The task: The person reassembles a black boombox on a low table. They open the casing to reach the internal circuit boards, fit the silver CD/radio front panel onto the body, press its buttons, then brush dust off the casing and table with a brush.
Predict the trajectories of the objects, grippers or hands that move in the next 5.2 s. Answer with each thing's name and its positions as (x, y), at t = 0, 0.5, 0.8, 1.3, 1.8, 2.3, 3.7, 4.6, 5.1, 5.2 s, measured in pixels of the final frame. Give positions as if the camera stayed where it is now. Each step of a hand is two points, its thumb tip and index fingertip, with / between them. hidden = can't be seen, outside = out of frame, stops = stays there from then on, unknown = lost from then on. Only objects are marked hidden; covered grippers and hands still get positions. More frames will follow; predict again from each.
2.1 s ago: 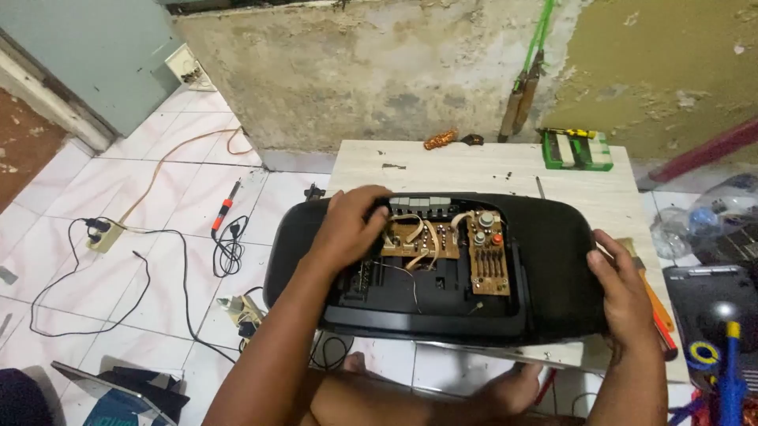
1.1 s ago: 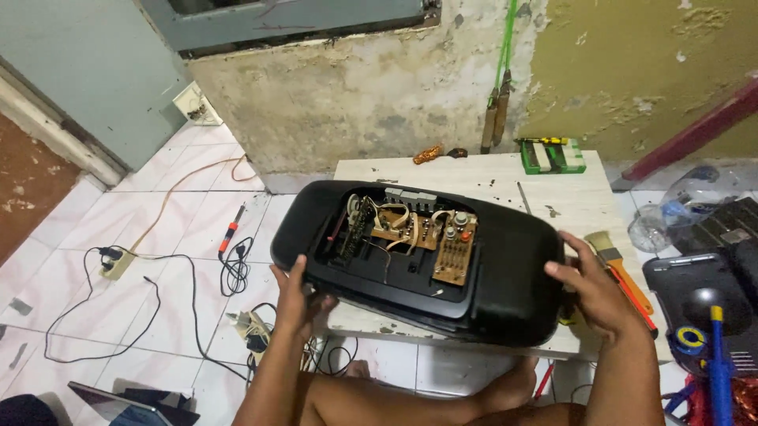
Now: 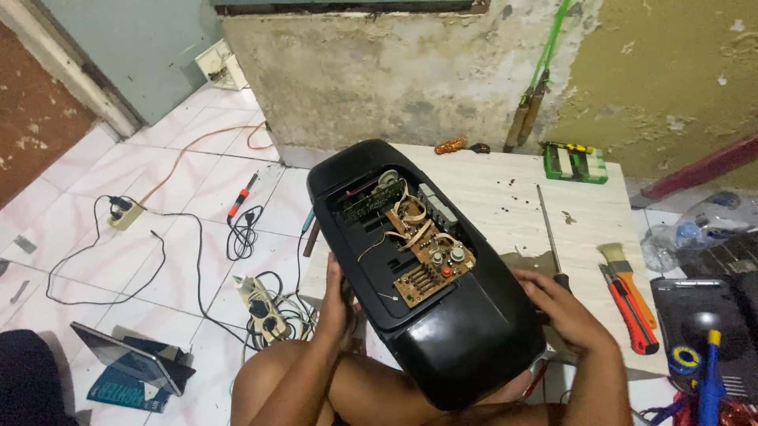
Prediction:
black boombox body: (420, 270) (416, 278) (423, 277) (429, 282) (417, 259) (413, 237) (405, 233) (394, 222) (421, 234) (421, 236)
long screwdriver with black and yellow handle: (553, 248) (553, 248) (553, 248) (553, 248) (553, 248) (553, 248) (584, 267) (569, 293) stops
left hand: (331, 266)/(335, 252) (330, 267)/(353, 265) (344, 252)/(356, 258) (343, 378)/(335, 349) (310, 314)/(319, 305) (298, 258)/(311, 254) (327, 272)/(284, 276) (303, 287)/(282, 263) (298, 249)/(294, 231) (295, 237)/(295, 223)
right hand: (527, 286)/(512, 275) (507, 348)/(492, 324) (490, 311)/(487, 320) (524, 250)/(494, 262) (522, 247)/(489, 244) (509, 254)/(483, 254) (586, 283)/(598, 277) (514, 142)/(509, 150) (572, 191)/(584, 206) (576, 206)/(589, 223)

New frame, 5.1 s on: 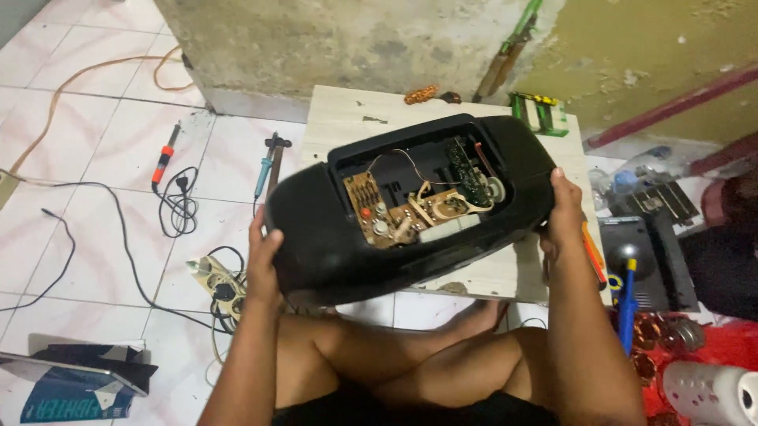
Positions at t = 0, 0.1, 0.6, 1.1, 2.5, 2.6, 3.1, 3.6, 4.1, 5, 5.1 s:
black boombox body: (412, 207) (412, 209) (423, 200) (423, 200) (423, 200) (423, 200) (427, 200) (429, 200) (432, 203) stops
left hand: (274, 232)/(259, 207) (269, 219)/(260, 198) (301, 188)/(286, 159) (406, 258)/(409, 220) (410, 229)/(414, 224) (408, 230)/(411, 224) (409, 218)/(405, 217) (418, 237)/(399, 221) (413, 238)/(401, 229) (427, 233)/(412, 227) (424, 235)/(409, 226)
right hand: (556, 161)/(557, 172) (557, 176)/(558, 188) (534, 211)/(576, 196) (455, 238)/(468, 200) (416, 290)/(423, 279) (429, 279)/(426, 281) (433, 276)/(428, 282) (430, 278)/(423, 279) (431, 281)/(420, 277) (438, 274)/(426, 281) (438, 273)/(423, 281)

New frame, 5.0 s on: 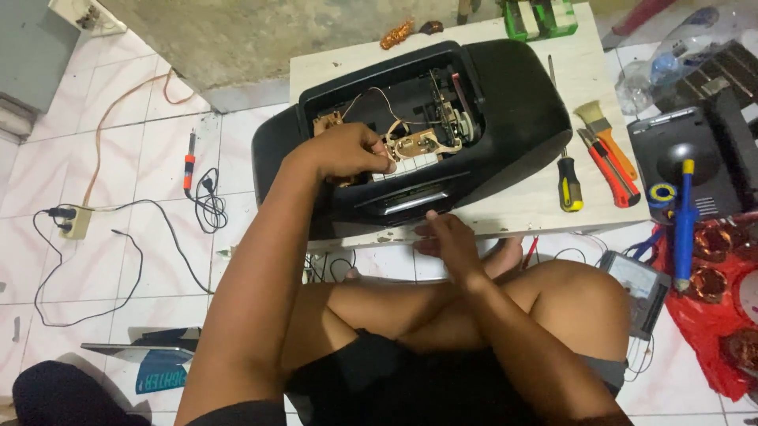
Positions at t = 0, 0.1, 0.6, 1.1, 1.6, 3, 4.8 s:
black boombox body: (411, 140) (411, 141) (397, 144) (396, 148) (375, 180) (420, 181) (428, 177)
left hand: (390, 173)/(382, 170) (392, 176)/(383, 171) (313, 121)/(306, 122) (267, 154)/(259, 142) (287, 256)/(263, 244) (367, 287)/(391, 271) (389, 313)/(373, 287)
right hand: (431, 213)/(429, 223) (432, 212)/(426, 223) (467, 203)/(461, 205) (474, 195)/(498, 182) (484, 116)/(471, 120) (517, 206)/(493, 199) (394, 24)/(427, 23)

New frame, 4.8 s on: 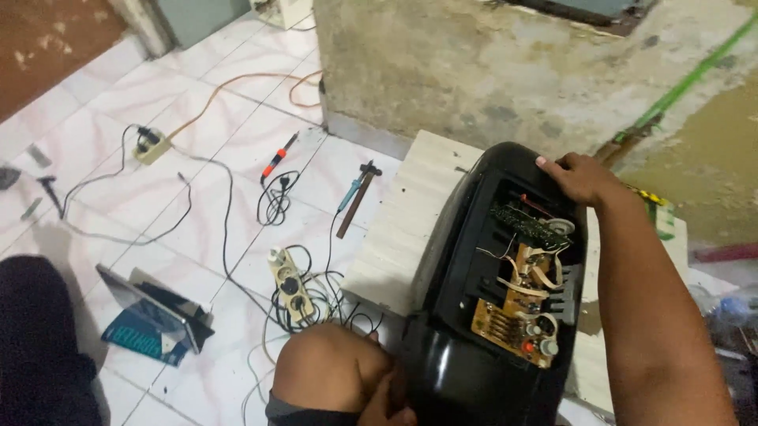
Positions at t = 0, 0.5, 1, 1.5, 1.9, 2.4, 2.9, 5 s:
black boombox body: (497, 296) (466, 281) (496, 279) (487, 268) (479, 251) (485, 254) (459, 249) (511, 307)
silver boombox panel with antenna: outside outside outside outside outside outside (756, 402) outside
left hand: (404, 410)/(393, 370) (358, 311)/(335, 273) (367, 223)/(370, 197) (377, 187)/(370, 187) (369, 180)/(371, 185) (332, 220)/(353, 218) (331, 221)/(355, 214) (405, 277)/(416, 264)
right hand: (540, 163)/(559, 173) (621, 220)/(623, 231) (657, 329)/(677, 331) (642, 305)/(660, 323) (643, 298)/(646, 312) (677, 336)/(675, 334) outside outside

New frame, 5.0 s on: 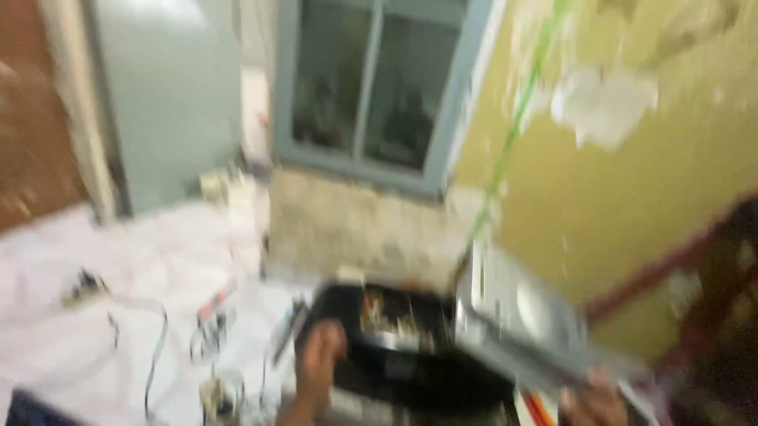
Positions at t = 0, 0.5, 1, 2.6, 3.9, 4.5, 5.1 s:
black boombox body: (403, 349) (395, 322) stops
silver boombox panel with antenna: (533, 325) (439, 292) (407, 279) (496, 311) (395, 251) (391, 246) (389, 248)
left hand: (332, 336)/(340, 328) (353, 312)/(363, 296) (362, 313)/(364, 301) (431, 358)/(449, 377) (348, 282)/(347, 276) (345, 280)/(338, 270) (347, 284)/(342, 270)
right hand: (560, 382)/(565, 386) (461, 356)/(462, 355) (446, 342)/(448, 345) (548, 338)/(525, 335) (484, 349)/(476, 339) (478, 350)/(474, 339) (475, 352)/(475, 343)

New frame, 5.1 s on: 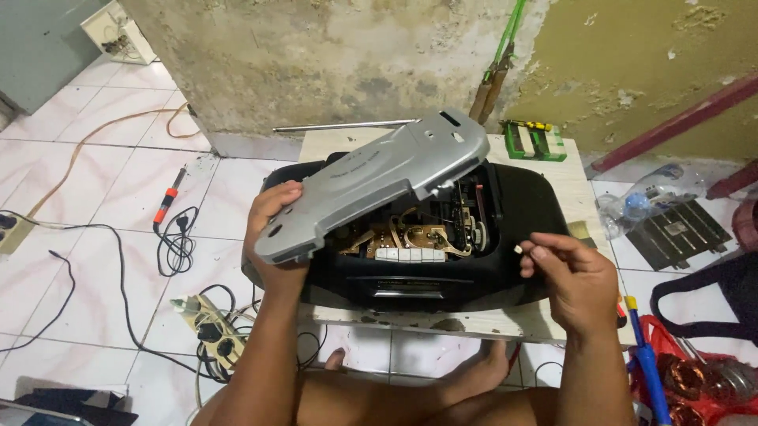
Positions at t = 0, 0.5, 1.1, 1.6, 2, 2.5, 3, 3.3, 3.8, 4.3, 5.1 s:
silver boombox panel with antenna: (370, 186) (350, 174) (361, 178) (364, 179) (365, 181) (365, 181) (367, 185) (367, 185) (369, 189) (414, 215) (341, 181)
left hand: (316, 212)/(297, 194) (310, 201)/(293, 196) (320, 200)/(299, 194) (322, 203)/(299, 195) (321, 202)/(298, 197) (318, 202)/(297, 198) (318, 200)/(297, 195) (319, 203)/(295, 194) (323, 205)/(298, 199) (344, 226)/(340, 217) (287, 214)/(276, 207)
right hand: (539, 254)/(537, 238) (478, 196)/(475, 183) (476, 202)/(472, 190) (478, 198)/(471, 183) (476, 199)/(470, 185) (474, 198)/(467, 183) (472, 200)/(470, 178) (474, 197)/(473, 178) (478, 192)/(478, 171) (512, 176)/(506, 151) (493, 183)/(485, 170)

